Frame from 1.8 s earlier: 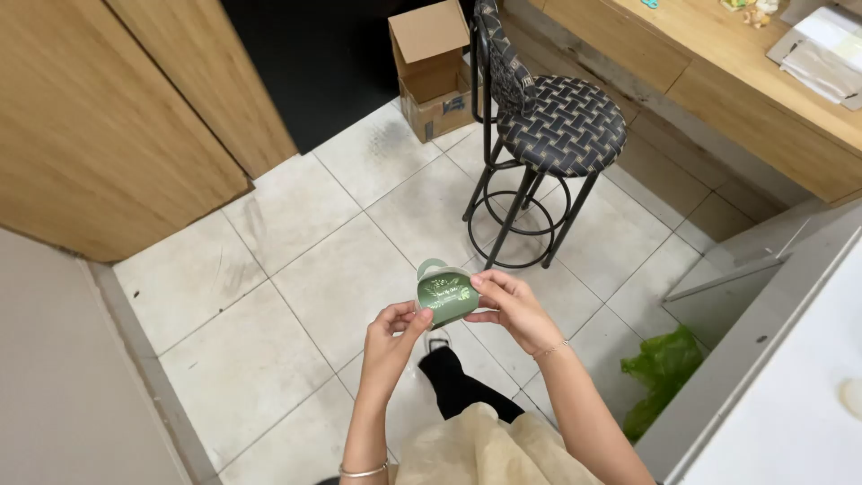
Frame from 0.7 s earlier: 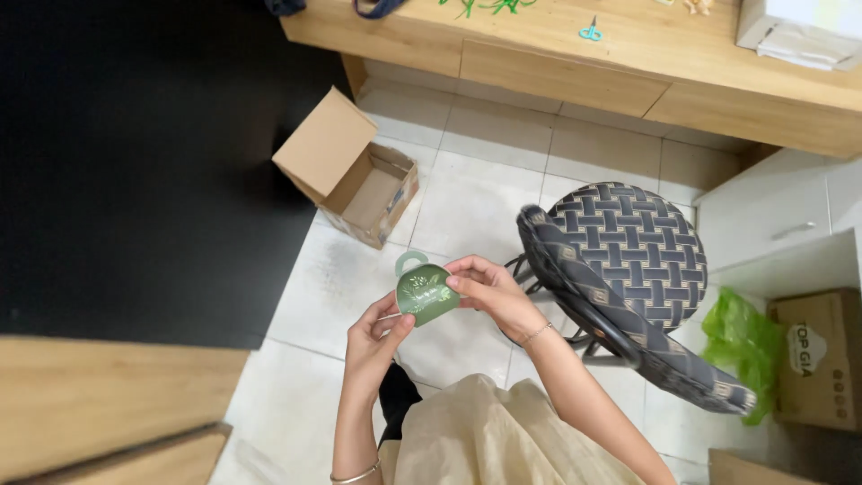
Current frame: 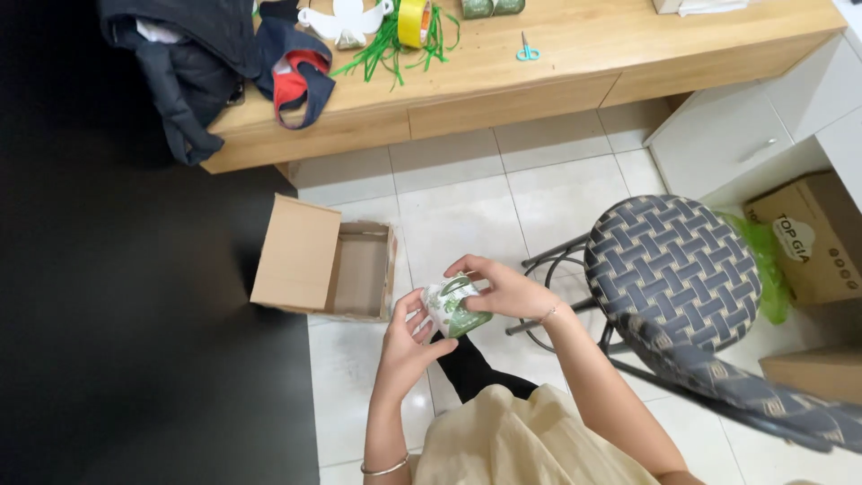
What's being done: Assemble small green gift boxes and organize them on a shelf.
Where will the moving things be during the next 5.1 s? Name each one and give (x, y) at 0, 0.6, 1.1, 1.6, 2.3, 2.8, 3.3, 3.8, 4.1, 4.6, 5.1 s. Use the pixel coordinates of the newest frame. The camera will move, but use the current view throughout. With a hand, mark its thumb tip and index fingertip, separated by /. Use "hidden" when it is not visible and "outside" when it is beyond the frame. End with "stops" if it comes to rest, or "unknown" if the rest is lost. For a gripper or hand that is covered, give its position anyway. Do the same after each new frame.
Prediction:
small green and white gift box: (457, 306) (463, 144) (501, 64) (524, 21) (537, 2) (530, 12) outside outside outside outside hidden
left hand: (453, 344)/(423, 290) (460, 165)/(436, 129) (487, 70)/(489, 28) (484, 30)/outside outside outside outside (505, 0)/outside (495, 14)/(478, 8) (420, 73)/(402, 74) (375, 241)/(356, 252)
right hand: (468, 306)/(447, 278) (470, 126)/(456, 104) (513, 57)/(518, 44) (534, 12)/outside outside (541, 5)/outside outside outside outside (424, 43)/(412, 34) (353, 212)/(339, 216)

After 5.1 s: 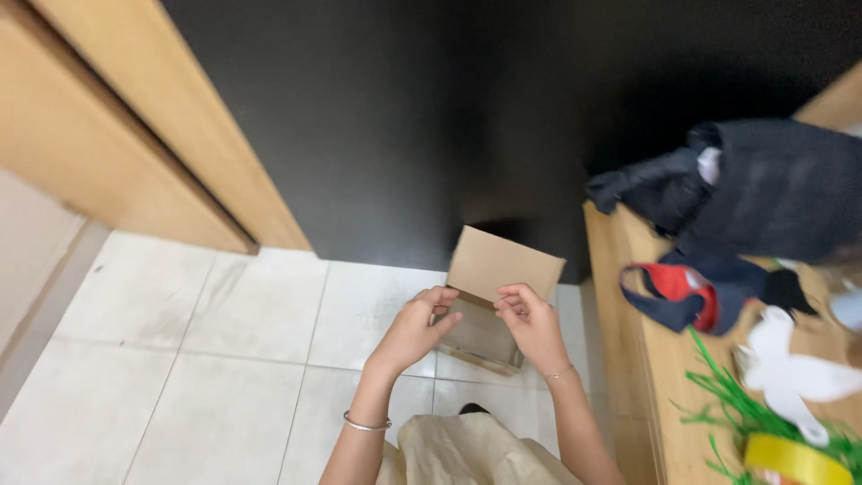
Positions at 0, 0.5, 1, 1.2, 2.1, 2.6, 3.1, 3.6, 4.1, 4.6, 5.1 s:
left hand: (460, 314)/(456, 296) (307, 273)/(297, 266) (158, 308)/(144, 312) (42, 383)/(22, 396) outside outside unknown
right hand: (504, 307)/(501, 293) (333, 241)/(327, 236) (180, 280)/(174, 283) (88, 326)/(81, 329) outside outside unknown

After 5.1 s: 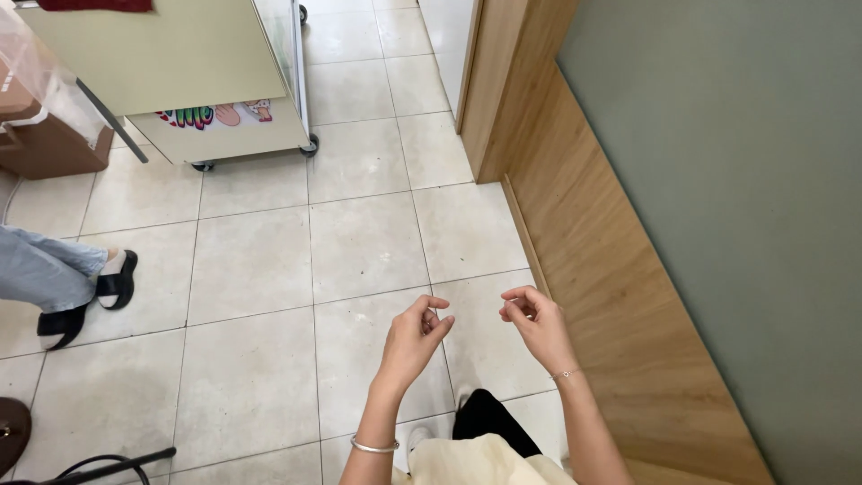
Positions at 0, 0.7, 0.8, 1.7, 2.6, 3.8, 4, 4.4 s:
left hand: (450, 320)/(444, 310) (453, 114)/(451, 111) (450, 102)/(448, 101) outside outside outside outside outside
right hand: (509, 303)/(504, 299) (496, 102)/(492, 102) (493, 97)/(488, 98) outside outside outside outside outside

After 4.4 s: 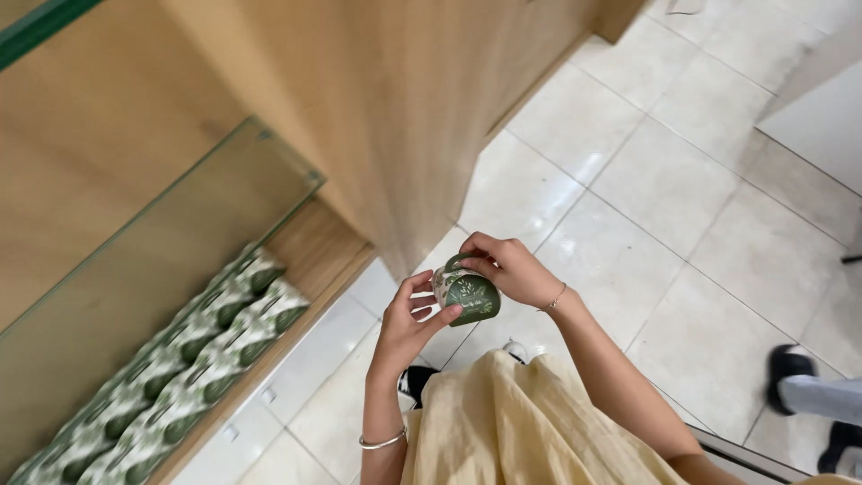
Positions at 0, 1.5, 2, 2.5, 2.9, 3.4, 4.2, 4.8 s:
small green and white gift box: (466, 292) outside outside outside outside outside outside outside
left hand: (459, 308)/(433, 274) (806, 0)/(788, 3) outside outside outside outside outside outside
right hand: (467, 261)/(463, 256) outside/(849, 14) outside outside outside outside outside outside

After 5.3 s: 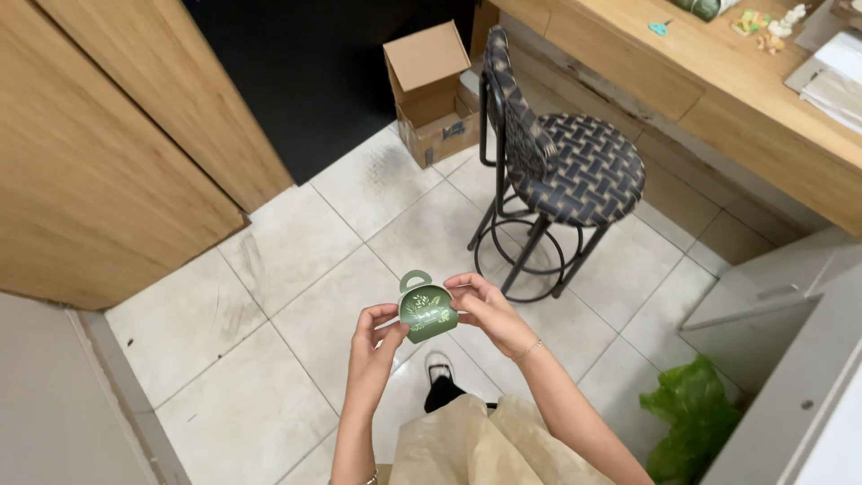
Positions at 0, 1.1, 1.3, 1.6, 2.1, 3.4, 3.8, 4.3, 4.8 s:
small green and white gift box: (427, 309) (392, 37) (405, 21) outside outside outside outside outside outside
left hand: (404, 324)/(396, 309) (387, 43)/(391, 24) (399, 32)/(407, 13) (433, 8)/outside outside outside outside outside outside
right hand: (455, 295)/(446, 282) (402, 35)/(405, 36) (412, 21)/(418, 19) (451, 6)/(454, 3) outside outside outside outside outside

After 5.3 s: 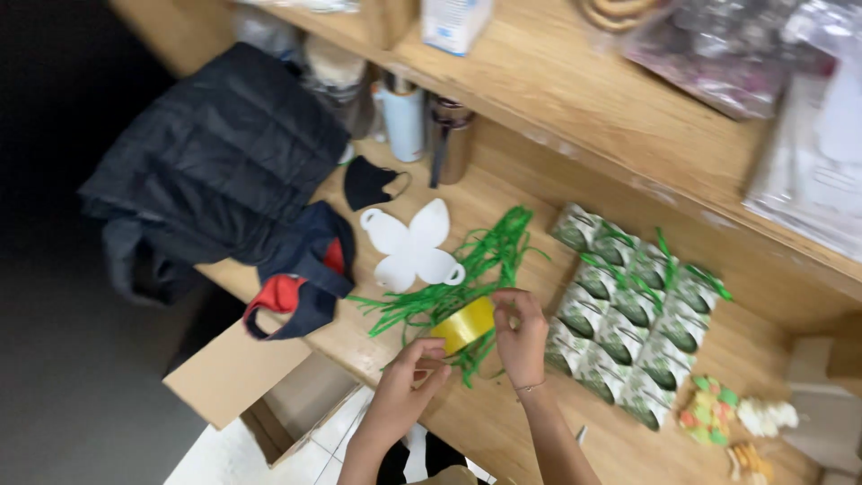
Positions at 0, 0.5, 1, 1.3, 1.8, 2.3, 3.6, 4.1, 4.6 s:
left hand: (446, 370)/(441, 345) (234, 449)/(228, 425) outside outside outside outside unknown
right hand: (501, 310)/(497, 296) (301, 343)/(292, 342) outside outside outside outside unknown

